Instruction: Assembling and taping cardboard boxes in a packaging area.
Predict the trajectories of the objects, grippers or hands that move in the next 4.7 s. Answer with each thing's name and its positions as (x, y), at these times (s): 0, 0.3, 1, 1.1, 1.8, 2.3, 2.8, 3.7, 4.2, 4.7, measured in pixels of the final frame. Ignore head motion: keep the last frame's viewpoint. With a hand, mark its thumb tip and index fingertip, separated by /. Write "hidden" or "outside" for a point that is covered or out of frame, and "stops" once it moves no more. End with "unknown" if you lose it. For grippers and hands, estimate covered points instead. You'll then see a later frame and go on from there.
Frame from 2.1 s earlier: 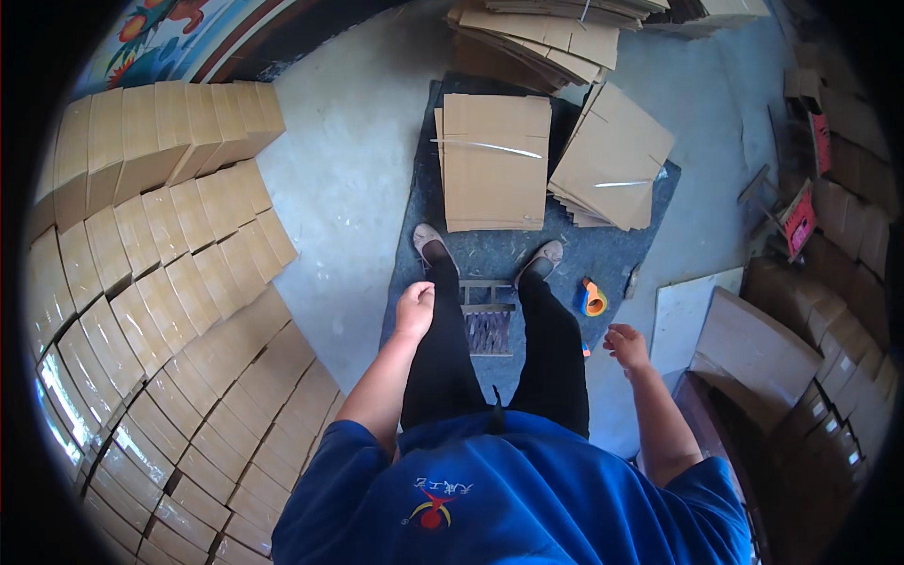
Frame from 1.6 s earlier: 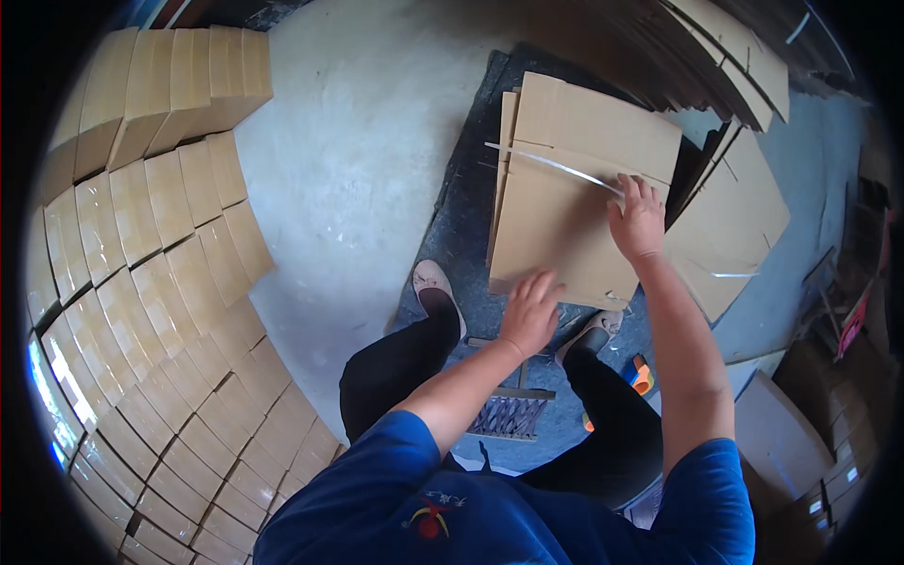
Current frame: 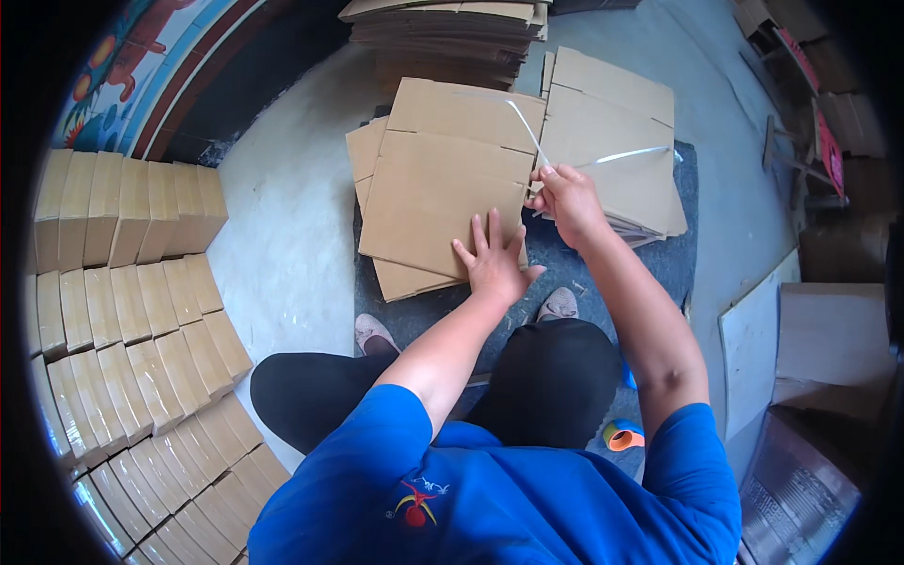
white plastic strap: (528, 130) (562, 153) (568, 287) (575, 306) hidden hidden hidden hidden hidden hidden
thick stack of flattened cardboard boxes: (446, 184) (432, 186) (414, 200) (416, 201) (417, 183) (432, 182) (444, 196) (478, 214) (469, 227) (485, 214)
left hand: (537, 272)/(520, 230) (508, 268)/(497, 225) (485, 299)/(481, 256) (484, 299)/(478, 255) (468, 273)/(462, 230) (410, 276)/(399, 249) (347, 215)/(347, 223) (402, 235)/(384, 216) (387, 221)/(385, 224) (414, 202)/(410, 194)
right hand: (541, 167)/(530, 178) (581, 204)/(569, 212) (608, 334)/(609, 338) (638, 379)/(639, 384) outside (652, 347)/(654, 340) (473, 242)/(491, 239) (520, 261)/(547, 232) (522, 241)/(544, 239) (531, 216)/(538, 221)

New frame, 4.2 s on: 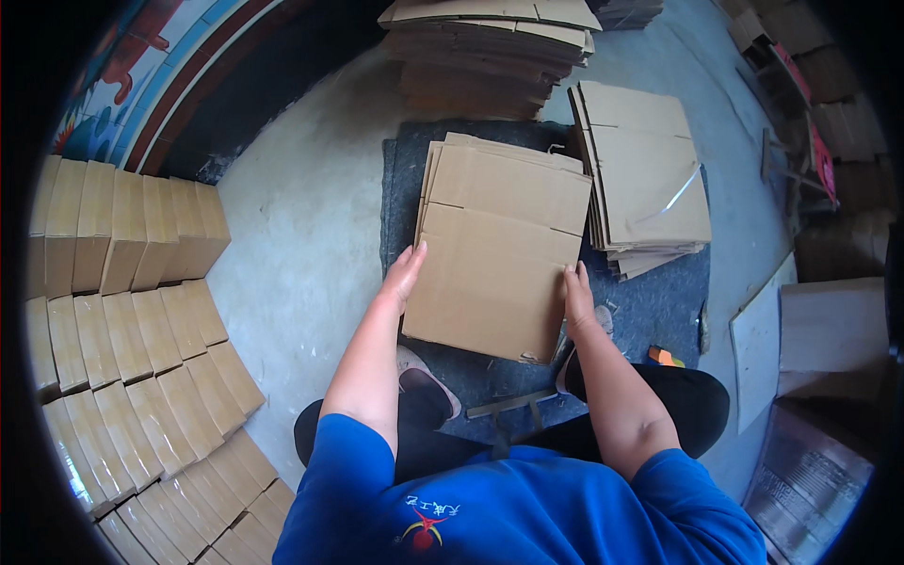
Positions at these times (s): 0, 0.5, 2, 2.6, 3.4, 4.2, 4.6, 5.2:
thick stack of flattened cardboard boxes: (497, 250) (510, 233) (496, 223) (493, 219) (494, 212) (492, 222) (500, 218) (660, 182)
left hand: (426, 247)/(418, 250) (461, 228)/(447, 219) (409, 263)/(443, 270) (437, 297)/(439, 299) (476, 304)/(453, 298) (458, 294)/(447, 294) (467, 292)/(470, 294) (614, 271)/(588, 255)
right hand: (566, 266)/(580, 262) (572, 241)/(574, 245) (553, 221)/(544, 231) (572, 263)/(584, 262) (577, 265)/(593, 234) (555, 259)/(569, 258) (578, 234)/(575, 239) (733, 225)/(736, 230)

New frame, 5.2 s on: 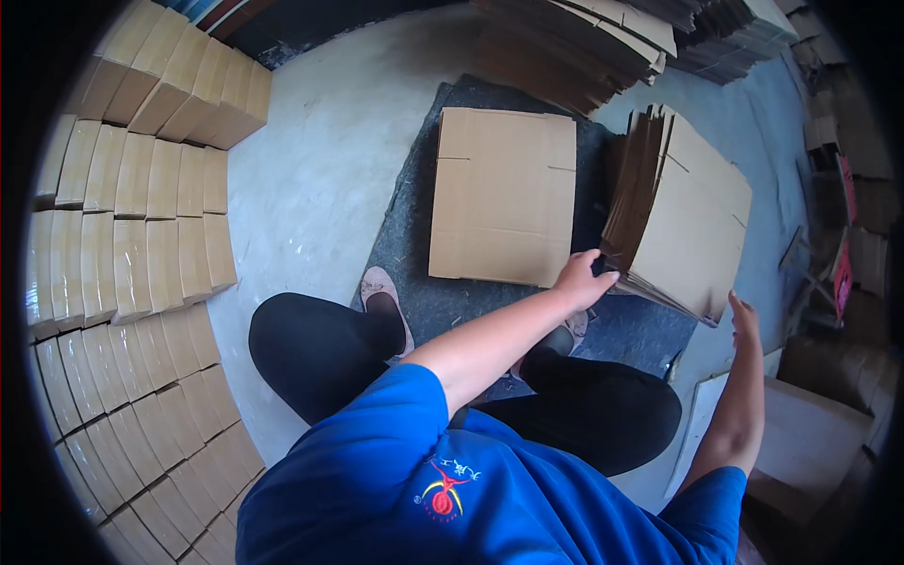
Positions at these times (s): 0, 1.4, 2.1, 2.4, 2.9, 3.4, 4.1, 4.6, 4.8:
thin stack of flattened cardboard boxes: hidden (603, 188) (491, 187) (538, 265) stops
brown cardboard box: hidden hidden hidden (495, 195) (495, 210) (521, 218) (517, 203) (496, 201) (488, 193)
left hand: (607, 272)/(589, 249) (546, 238)/(536, 243) (445, 258)/(431, 255) (442, 255)/(436, 259) (483, 299)/(458, 298) (544, 193)/(525, 198) (461, 215)/(466, 180) (488, 305)/(470, 239) (488, 288)/(467, 248)
right hand: (736, 286)/(737, 293) (690, 235)/(685, 255) (549, 254)/(567, 237) (532, 269)/(561, 265) (516, 194)/(517, 209) (515, 234)/(534, 241) (575, 194)/(602, 167) (549, 177)/(574, 150) (543, 177)/(568, 147)

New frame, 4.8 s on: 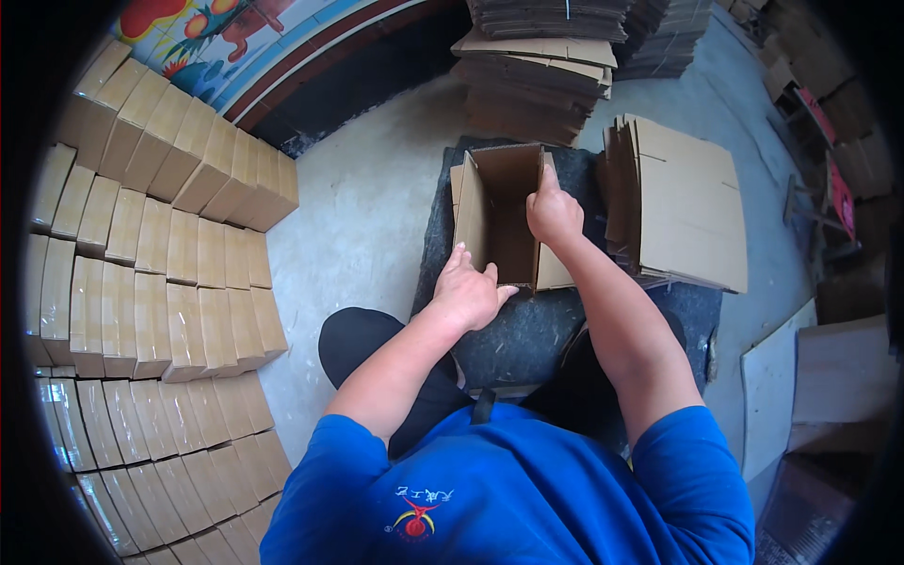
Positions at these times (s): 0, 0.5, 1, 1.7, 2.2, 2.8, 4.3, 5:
left hand: (515, 292)/(492, 268) (523, 272)/(515, 271) (514, 183)/(513, 152) (485, 176)/(463, 152) (514, 210)/(508, 185) (517, 178)/(511, 176) (516, 241)/(488, 200) (506, 245)/(474, 207)
right hand: (538, 195)/(552, 167) (533, 196)/(544, 169) (533, 198)/(545, 171) (538, 197)/(548, 174) (517, 233)/(526, 202) (507, 309)/(513, 265) (728, 404)/(723, 403) (636, 458)/(635, 463)

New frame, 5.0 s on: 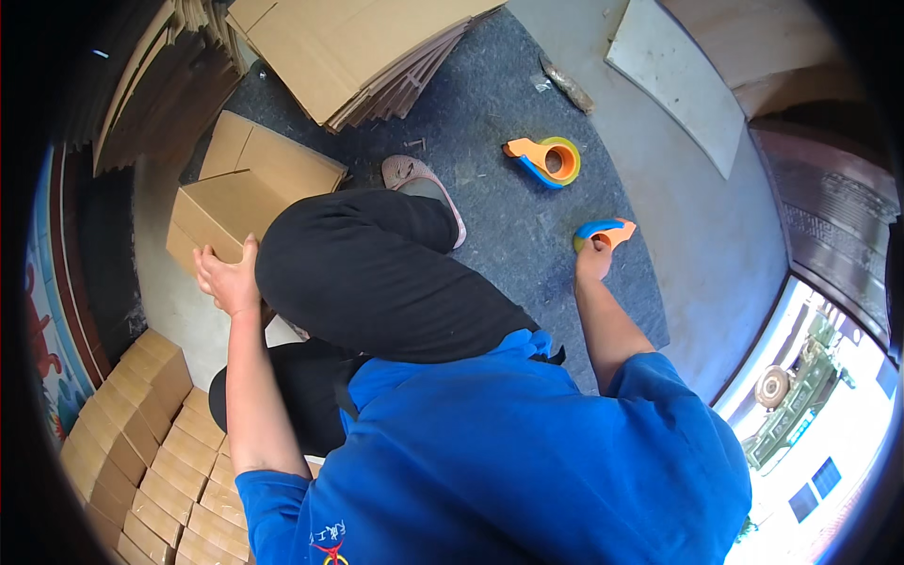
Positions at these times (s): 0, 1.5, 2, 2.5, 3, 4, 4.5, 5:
brown cardboard box: (226, 223) (233, 250) (237, 239) stops
blue and orange tape dispenser: (602, 236) (360, 79) (291, 100) (273, 145) (230, 157) (162, 216) (176, 215) (178, 213)
left hand: (250, 238)/(206, 247) (271, 263)/(223, 242) (277, 244)/(225, 235) (281, 248)/(230, 236) (182, 224)/(205, 218) (180, 261)/(187, 259) (208, 242)/(216, 239) (194, 231)/(207, 212)
right hand: (585, 240)/(591, 243) (409, 32)/(383, 65) (328, 39)/(303, 78) (284, 92)/(285, 109) (228, 107)/(241, 122) (154, 200)/(175, 165) (173, 204)/(190, 174) (173, 199)/(192, 171)

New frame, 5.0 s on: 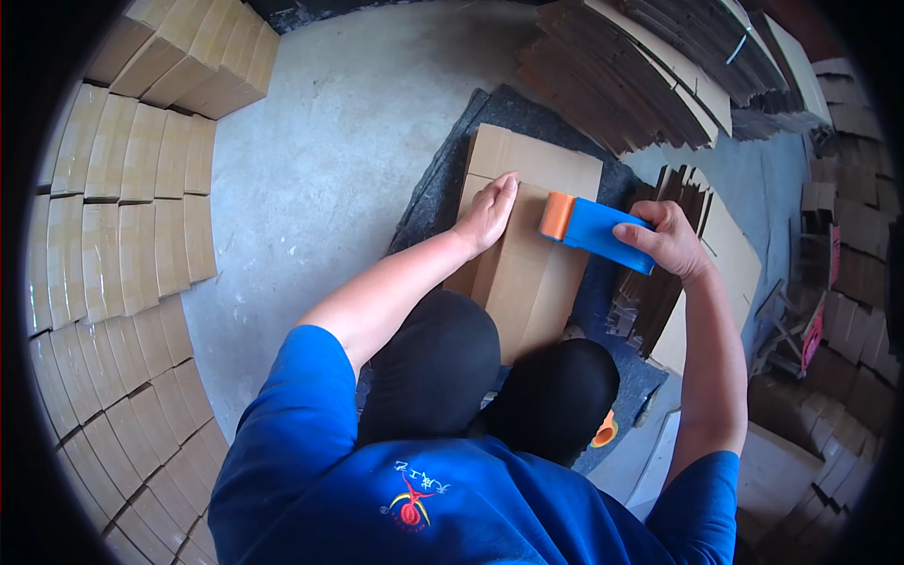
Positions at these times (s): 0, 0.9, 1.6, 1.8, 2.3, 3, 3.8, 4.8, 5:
brown cardboard box: (533, 268) (535, 271) (535, 271) (535, 271) (510, 269) (553, 301) (553, 301) (531, 249) (535, 242)
blue and orange tape dispenser: (599, 232) (643, 248) (643, 256) (616, 249) (592, 247) (689, 346) (611, 330) (568, 342) (572, 341)
left hand: (512, 179)/(516, 174) (567, 200)/(560, 197) (567, 197)/(557, 197) (558, 181)/(549, 186) (490, 163)/(495, 177) (647, 263)/(666, 311) (550, 303)/(572, 316) (470, 288)/(470, 292) (471, 291)/(463, 288)
right hand: (619, 233)/(630, 239) (663, 254)/(683, 263) (653, 258)/(663, 263) (625, 243)/(635, 247) (571, 251)/(573, 221) (731, 373)/(724, 346) (649, 325)/(641, 333) (586, 345)/(597, 342) (588, 344)/(599, 341)

